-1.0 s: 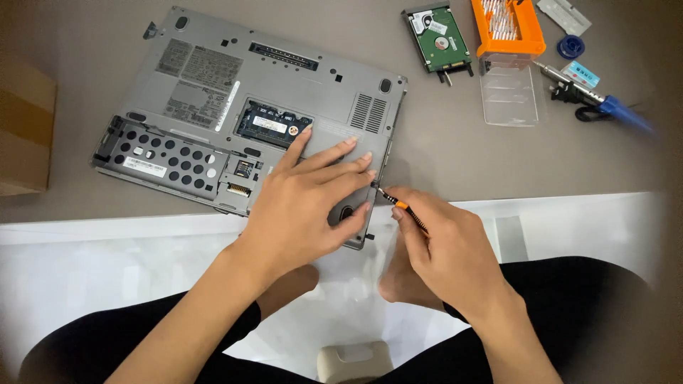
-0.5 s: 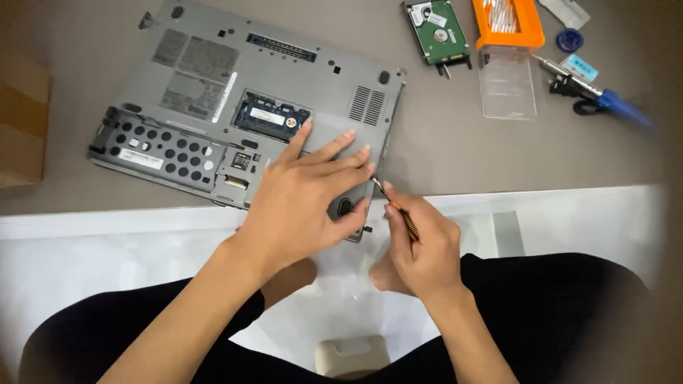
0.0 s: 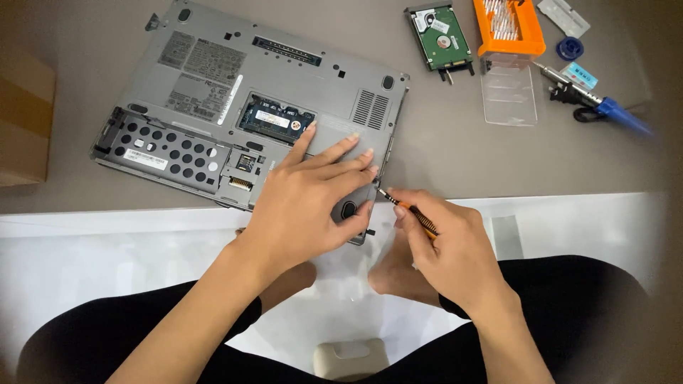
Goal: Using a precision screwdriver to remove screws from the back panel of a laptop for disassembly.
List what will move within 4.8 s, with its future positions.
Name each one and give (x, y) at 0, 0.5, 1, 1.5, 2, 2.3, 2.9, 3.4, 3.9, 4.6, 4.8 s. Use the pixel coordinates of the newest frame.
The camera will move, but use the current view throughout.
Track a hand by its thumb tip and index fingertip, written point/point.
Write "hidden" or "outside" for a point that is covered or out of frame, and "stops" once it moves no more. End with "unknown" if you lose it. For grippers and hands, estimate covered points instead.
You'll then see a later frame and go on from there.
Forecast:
left hand: (370, 199)/(374, 173) (365, 208)/(367, 191) (382, 217)/(372, 182) (370, 215)/(374, 184) (379, 214)/(376, 183) (366, 224)/(375, 186) (372, 222)/(373, 187) (369, 213)/(375, 193) stops

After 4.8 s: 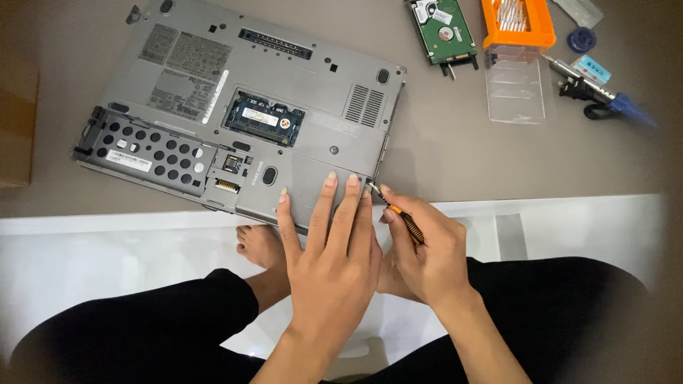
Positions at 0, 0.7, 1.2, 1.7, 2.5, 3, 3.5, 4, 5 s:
orange and black precision screwdriver: (398, 211) (404, 205) (405, 202) (406, 199) (409, 190) (409, 188) (409, 187) (410, 188) (463, 221)
right hand: (393, 214)/(386, 193) (396, 211)/(384, 190) (408, 207)/(390, 189) (401, 205)/(384, 185) (405, 196)/(379, 182) (407, 194)/(383, 179) (404, 196)/(383, 181) (403, 195)/(383, 179) (457, 225)/(444, 206)

